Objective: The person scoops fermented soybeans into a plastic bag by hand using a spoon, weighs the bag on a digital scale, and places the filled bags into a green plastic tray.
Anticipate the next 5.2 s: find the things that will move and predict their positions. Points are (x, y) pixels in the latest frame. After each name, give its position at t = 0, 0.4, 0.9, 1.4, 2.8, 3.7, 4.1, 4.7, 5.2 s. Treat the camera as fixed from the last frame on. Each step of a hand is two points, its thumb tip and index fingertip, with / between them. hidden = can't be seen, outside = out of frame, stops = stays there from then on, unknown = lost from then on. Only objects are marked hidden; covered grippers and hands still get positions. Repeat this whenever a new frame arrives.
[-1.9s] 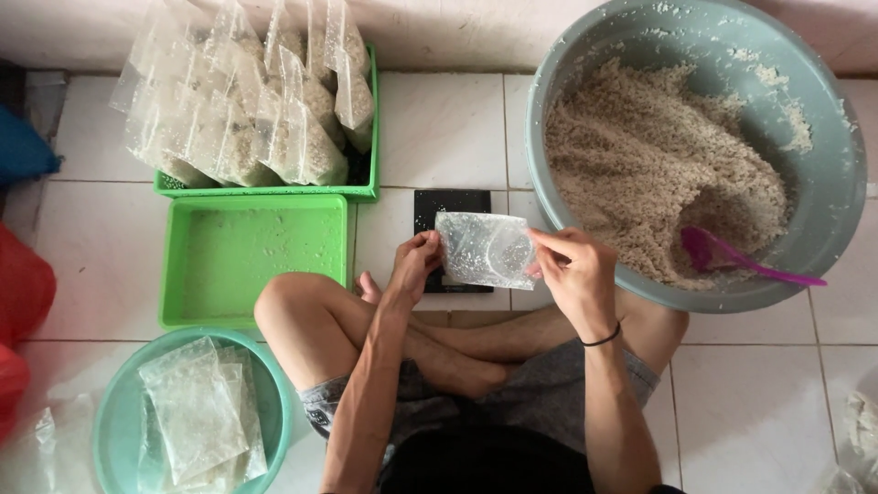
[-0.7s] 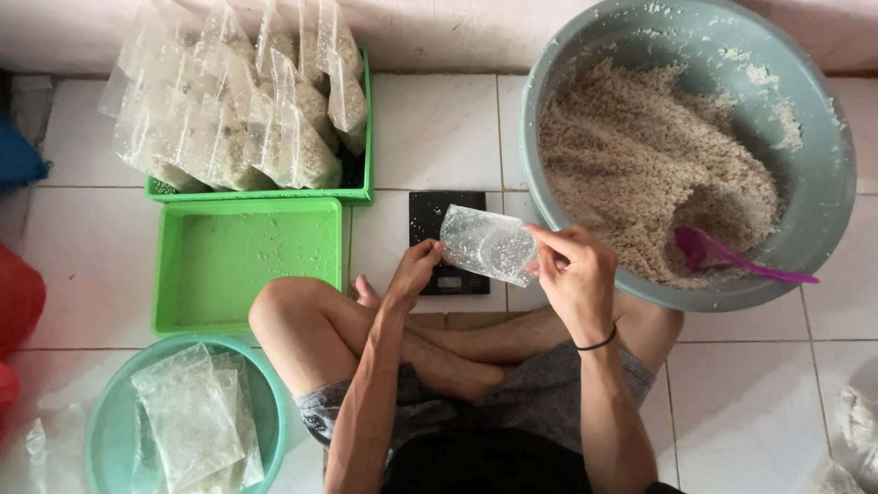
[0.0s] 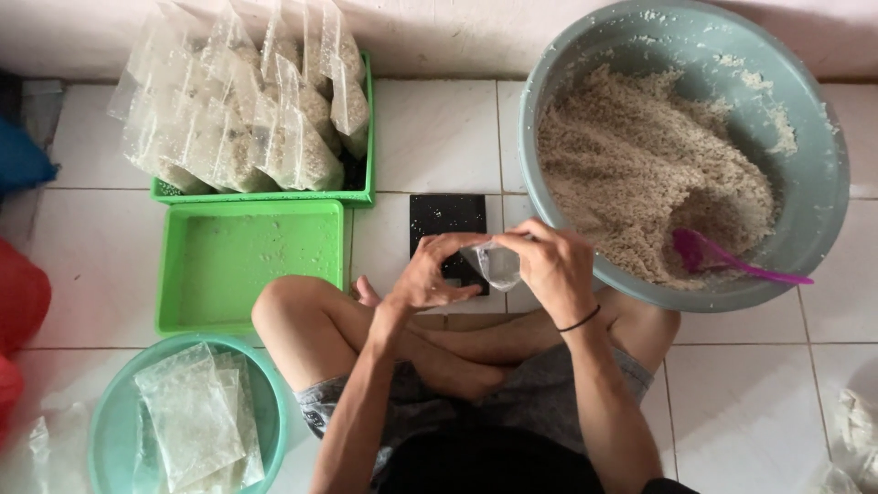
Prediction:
small clear plastic bag: (494, 263) (474, 290) (473, 268) (530, 245) (655, 187) stops
purple plastic spoon: (727, 261) (727, 261) (727, 261) (727, 261) (773, 210) (748, 243) (808, 185) (770, 168) (769, 159)
left hand: (477, 291)/(487, 240) (454, 330)/(486, 242) (481, 291)/(473, 240) (539, 280)/(526, 211) (677, 234)/(654, 134) (676, 224)/(655, 138) stops
right hand: (517, 241)/(496, 244) (467, 277)/(460, 295) (506, 263)/(499, 248) (573, 237)/(567, 224) (776, 233)/(780, 246) (752, 251)/(775, 280) (825, 200)/(824, 241) (771, 186)/(772, 196) (770, 181)/(779, 201)

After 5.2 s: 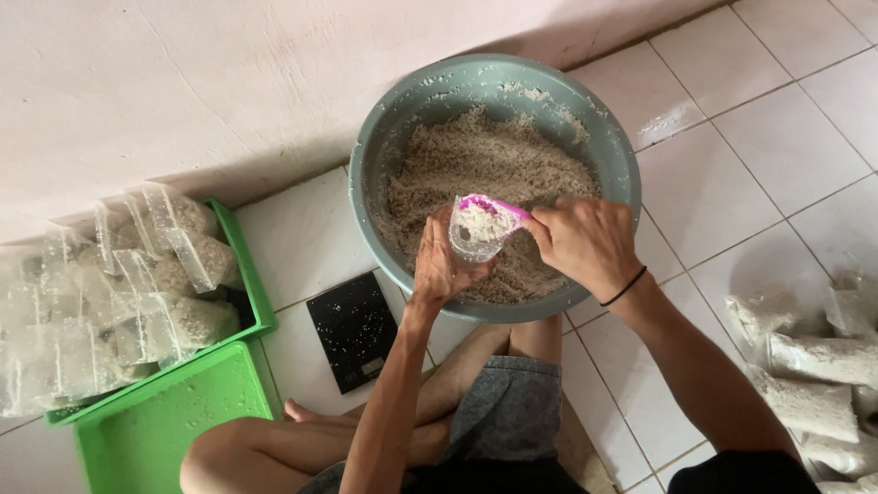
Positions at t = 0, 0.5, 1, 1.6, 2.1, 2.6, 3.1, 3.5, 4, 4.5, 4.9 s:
purple plastic spoon: (513, 214) (513, 219) (586, 187) (566, 221) (563, 244) (580, 219) (533, 217) (520, 218) (523, 219) (579, 197) (564, 228)
right hand: (531, 221)/(548, 229) (531, 224)/(539, 220) (599, 194)/(608, 200) (578, 237)/(588, 234) (570, 242)/(601, 255) (596, 222)/(635, 241) (547, 219)/(568, 228) (537, 225)/(557, 228) (540, 228)/(555, 223) (588, 201)/(617, 225) (580, 234)/(587, 243)

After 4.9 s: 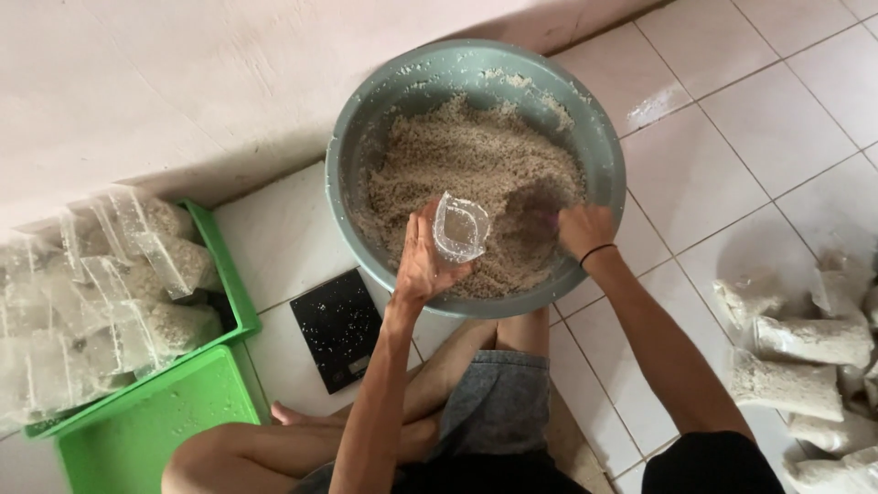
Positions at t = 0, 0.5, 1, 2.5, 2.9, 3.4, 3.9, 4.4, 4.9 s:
purple plastic spoon: (549, 220) (548, 244) (562, 207) (505, 220) (561, 197) (540, 229) (547, 244) (556, 236) (533, 208)
right hand: (565, 225)/(572, 234) (560, 243)/(584, 258) (577, 210)/(618, 244) (526, 230)/(536, 233) (575, 201)/(584, 217) (559, 229)/(566, 238) (562, 242)/(584, 254) (570, 234)/(602, 253) (551, 210)/(571, 239)

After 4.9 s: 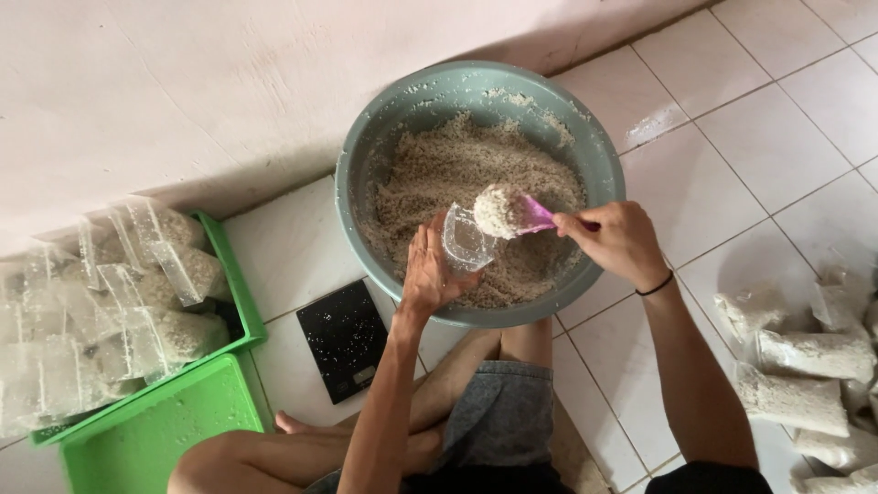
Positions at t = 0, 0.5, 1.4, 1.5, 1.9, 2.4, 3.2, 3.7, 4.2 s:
small clear plastic bag: (468, 240) (468, 240) (468, 241) (468, 242) (467, 241) (443, 232) (429, 233) (433, 233) (440, 233)
purple plastic spoon: (536, 217) (512, 226) (504, 225) (504, 226) (504, 227) (547, 252) (500, 286) (530, 235) (527, 239)
left hand: (483, 280)/(445, 214) (480, 277)/(444, 214) (476, 280)/(444, 214) (476, 278)/(444, 215) (475, 277)/(441, 215) (462, 263)/(419, 210) (451, 258)/(404, 215) (453, 259)/(411, 212) (460, 261)/(418, 212)
right hand: (554, 218)/(574, 246) (527, 233)/(537, 237) (526, 234)/(537, 242) (527, 235)/(536, 237) (527, 239)/(536, 236) (560, 257)/(571, 263) (517, 287)/(535, 295) (555, 243)/(561, 251) (555, 253)/(561, 258)

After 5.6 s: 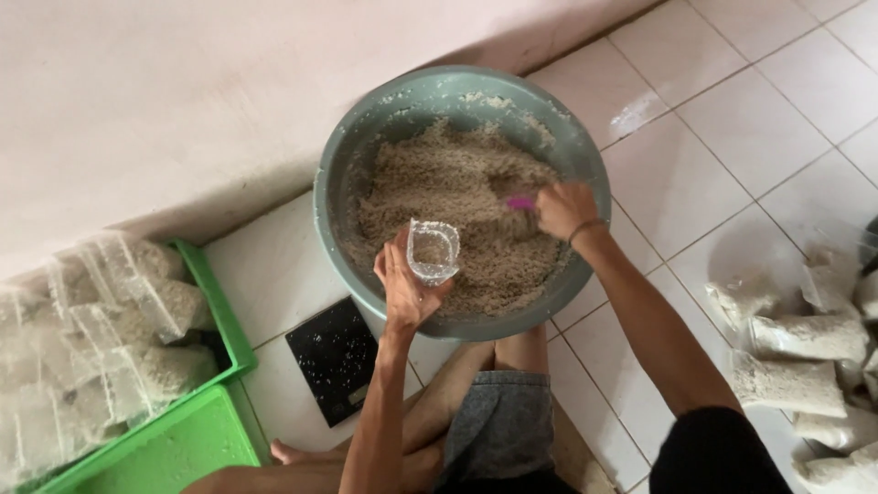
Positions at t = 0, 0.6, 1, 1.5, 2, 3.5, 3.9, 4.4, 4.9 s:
purple plastic spoon: (525, 203) (477, 229) (546, 247) (524, 262) (509, 237) (540, 252) (519, 265) (533, 238) (495, 239)
left hand: (452, 283)/(409, 227) (451, 284)/(407, 228) (451, 284)/(409, 226) (455, 290)/(423, 233) (461, 291)/(427, 245) (452, 294)/(419, 233) stops
right hand: (541, 221)/(553, 218) (497, 239)/(511, 246) (567, 257)/(579, 265) (539, 262)/(574, 276) (530, 235)/(565, 260) (554, 254)/(572, 268) (528, 264)/(551, 281) (548, 240)/(580, 262) (509, 241)/(534, 260)

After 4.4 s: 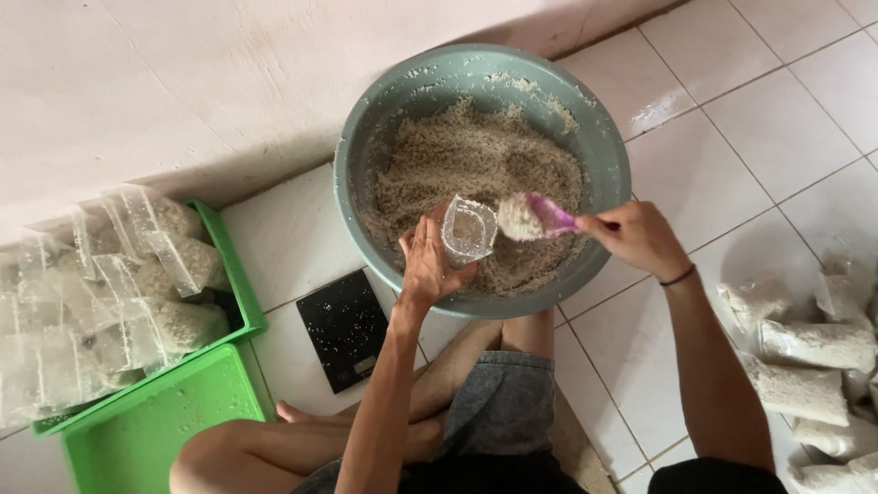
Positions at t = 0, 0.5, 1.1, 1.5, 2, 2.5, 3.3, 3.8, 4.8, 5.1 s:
purple plastic spoon: (557, 220) (520, 216) (505, 219) (547, 196) (560, 237) (554, 247) (528, 214) (506, 221) (557, 199) (579, 223)
right hand: (572, 221)/(602, 246) (534, 219)/(557, 240) (526, 229)/(535, 232) (573, 208)/(571, 209) (575, 245)/(589, 256) (567, 245)/(588, 266) (545, 214)/(582, 244) (522, 226)/(547, 242) (577, 214)/(582, 214) (591, 231)/(606, 239)

